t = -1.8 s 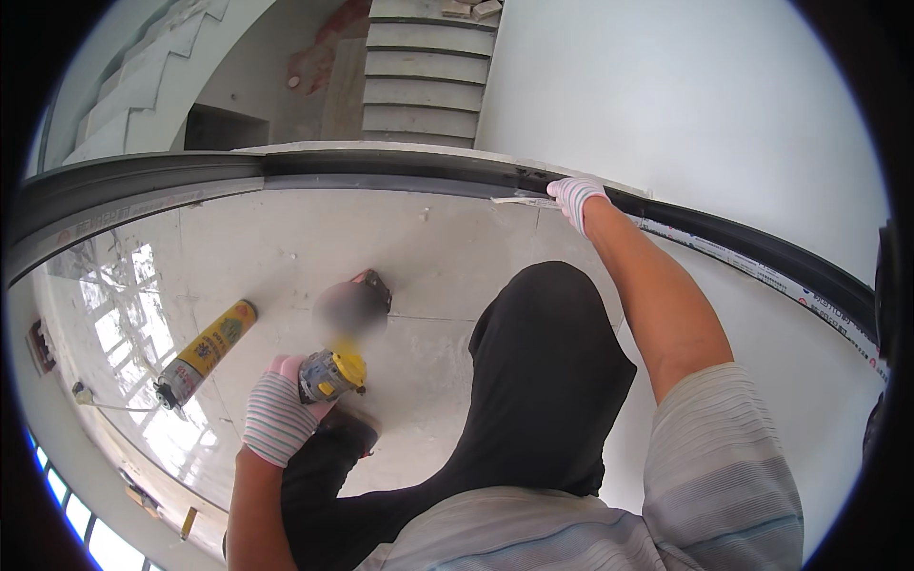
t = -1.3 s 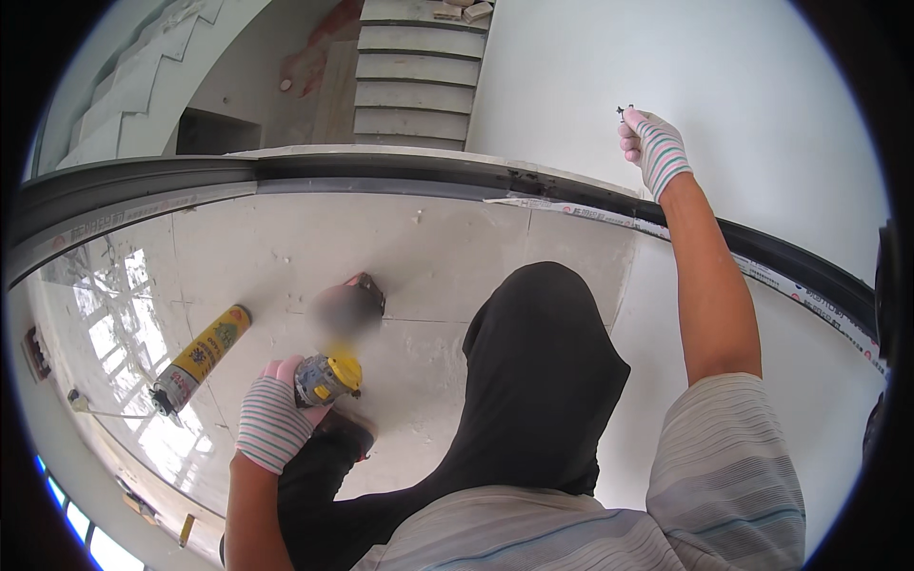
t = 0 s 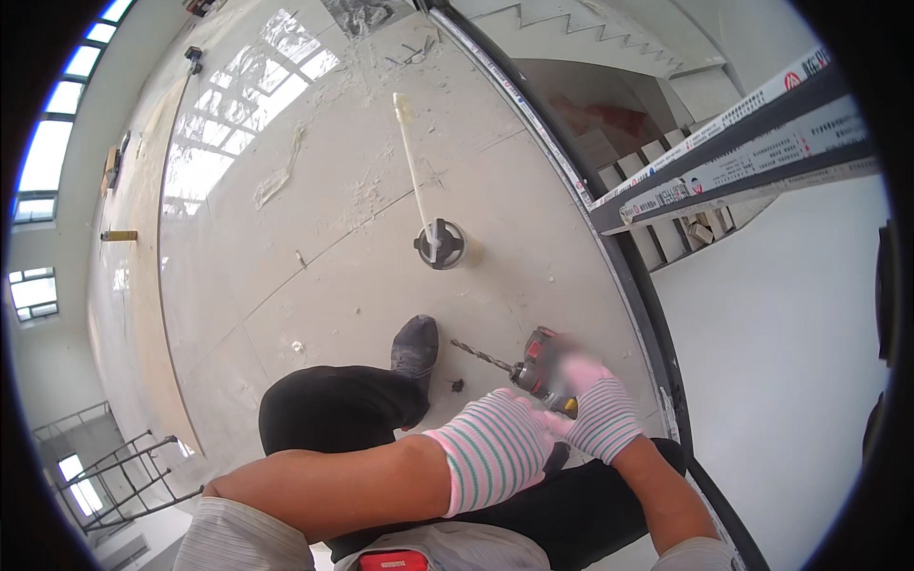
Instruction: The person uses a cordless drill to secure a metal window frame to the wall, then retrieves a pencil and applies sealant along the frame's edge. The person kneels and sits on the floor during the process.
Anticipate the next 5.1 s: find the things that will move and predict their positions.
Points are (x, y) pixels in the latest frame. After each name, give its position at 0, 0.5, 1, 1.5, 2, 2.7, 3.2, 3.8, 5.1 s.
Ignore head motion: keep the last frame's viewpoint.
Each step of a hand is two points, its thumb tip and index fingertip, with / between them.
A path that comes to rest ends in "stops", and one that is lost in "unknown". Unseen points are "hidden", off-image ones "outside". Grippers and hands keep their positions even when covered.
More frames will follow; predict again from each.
grey and yellow cordless drill: (543, 371) (535, 369) (445, 414) (113, 325) (64, 112) outside (566, 99) (565, 116) (571, 126)
left hand: (525, 478)/(507, 451) (536, 504)/(513, 484) (394, 438)/(406, 417) (102, 246)/(134, 286) unknown
right hand: (541, 419)/(560, 366) (538, 407)/(561, 382) (436, 472)/(476, 441) (94, 405)/(144, 343) (90, 136)/(116, 108) outside (545, 103)/(556, 113) (542, 119)/(551, 126) (553, 133)/(563, 139)

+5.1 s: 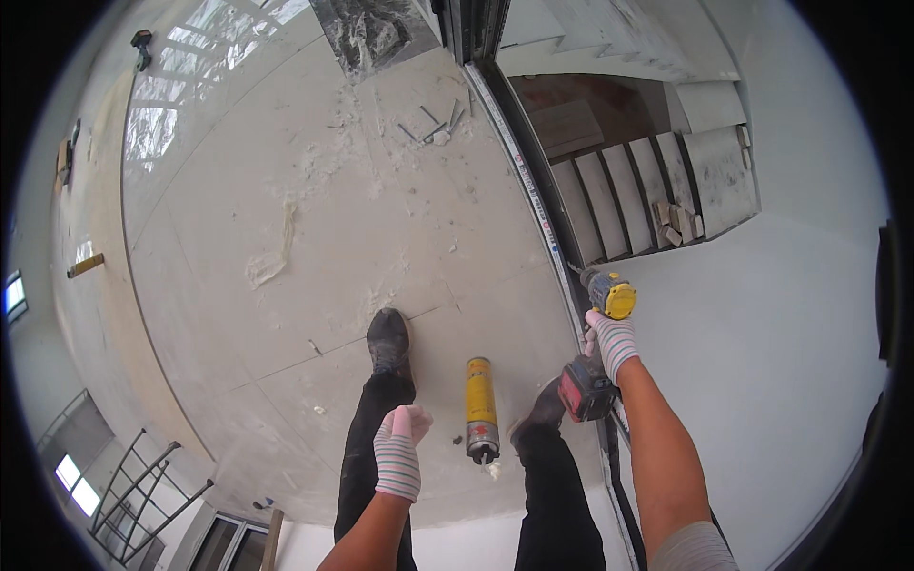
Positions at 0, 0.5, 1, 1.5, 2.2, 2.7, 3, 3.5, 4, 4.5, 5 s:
grey and yellow cordless drill: (606, 307) (606, 309) (606, 306) (606, 307) (609, 304) (610, 302) (610, 303) (613, 293) stops

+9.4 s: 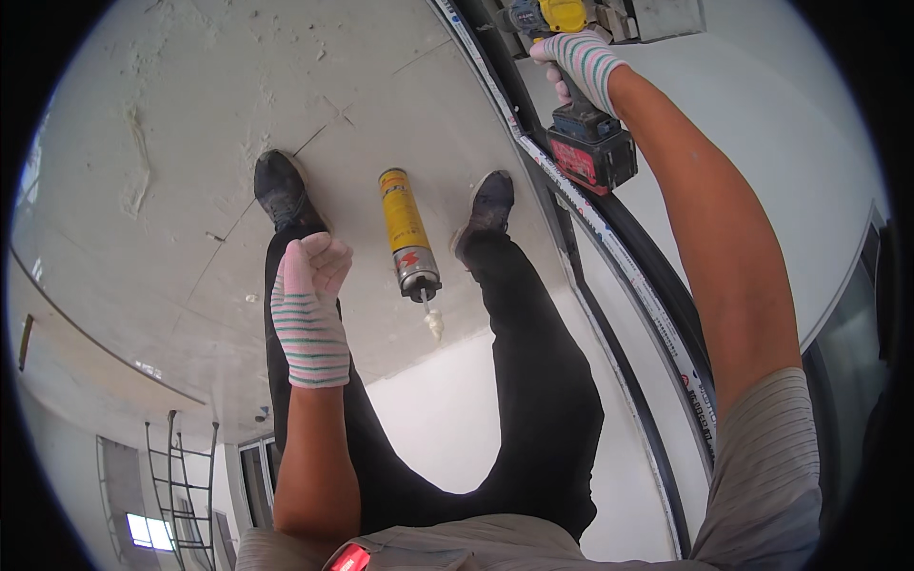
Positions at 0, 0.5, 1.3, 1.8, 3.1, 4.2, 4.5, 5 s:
grey and yellow cordless drill: (563, 36) (575, 79) (550, 43) (540, 45) (532, 58) stops
right hand: (531, 52)/(544, 57) (533, 51)/(544, 56) (530, 64)/(536, 64) (521, 68)/(528, 70) (518, 80)/(523, 84) stops

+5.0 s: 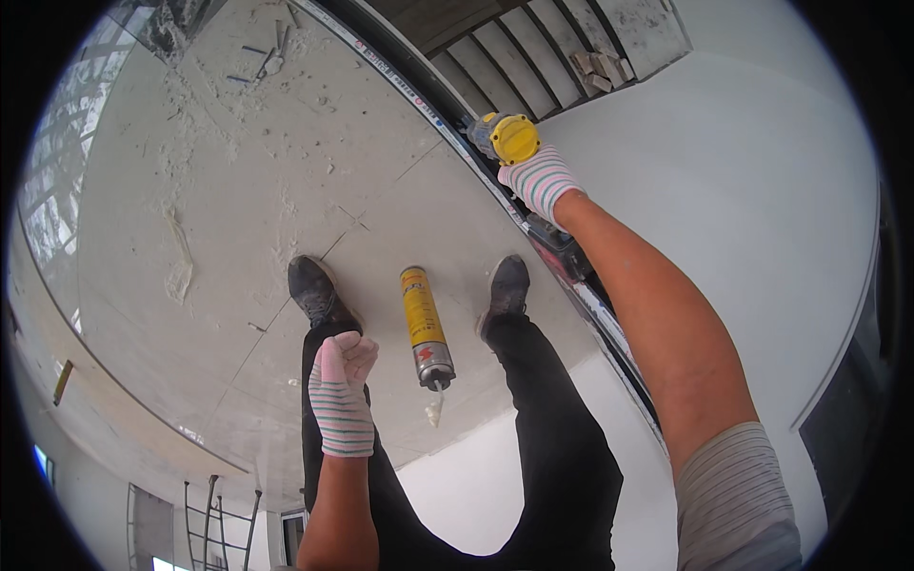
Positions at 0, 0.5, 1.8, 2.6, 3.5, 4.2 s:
grey and yellow cordless drill: (510, 147) (513, 144) (502, 142) (556, 135) (233, 261) (222, 246)
left hand: (327, 342)/(353, 339) (329, 344)/(356, 341) (329, 339)/(353, 336) (330, 344)/(355, 341) (312, 349)/(339, 346) (296, 349)/(326, 351)
right hand: (507, 170)/(515, 171) (503, 170)/(510, 171) (502, 170)/(510, 168) (532, 145)/(531, 150) (246, 215)/(244, 220) (232, 211)/(234, 226)

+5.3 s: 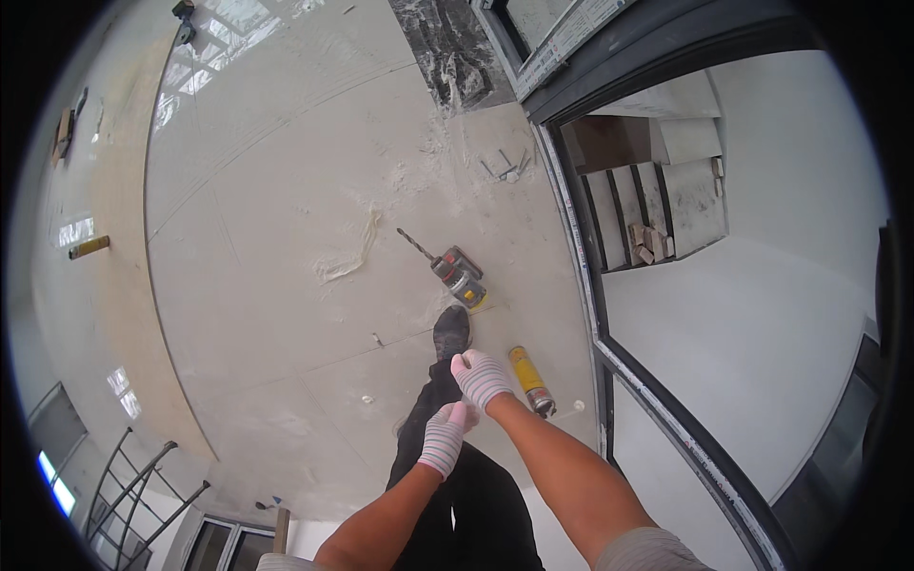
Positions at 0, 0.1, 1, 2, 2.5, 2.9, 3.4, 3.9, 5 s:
bunch of long metal screws: (507, 167) (507, 167) (507, 167) (507, 167) (507, 167) (512, 165) (506, 160) (502, 158) (486, 154)
left hand: (460, 402)/(471, 408) (450, 405)/(461, 408) (418, 289)/(429, 298) (406, 215)/(415, 232) (416, 206)/(424, 226) (408, 204)/(417, 226) (405, 192)/(412, 217) (403, 186)/(410, 211) (397, 180)/(405, 206)
right hand: (458, 357)/(465, 366) (458, 359)/(467, 371) (501, 401)/(491, 416) (536, 168)/(548, 172) (540, 166)/(550, 171) (527, 165)/(540, 170) (522, 172)/(531, 173) (518, 170)/(523, 160) (493, 170)/(504, 170)

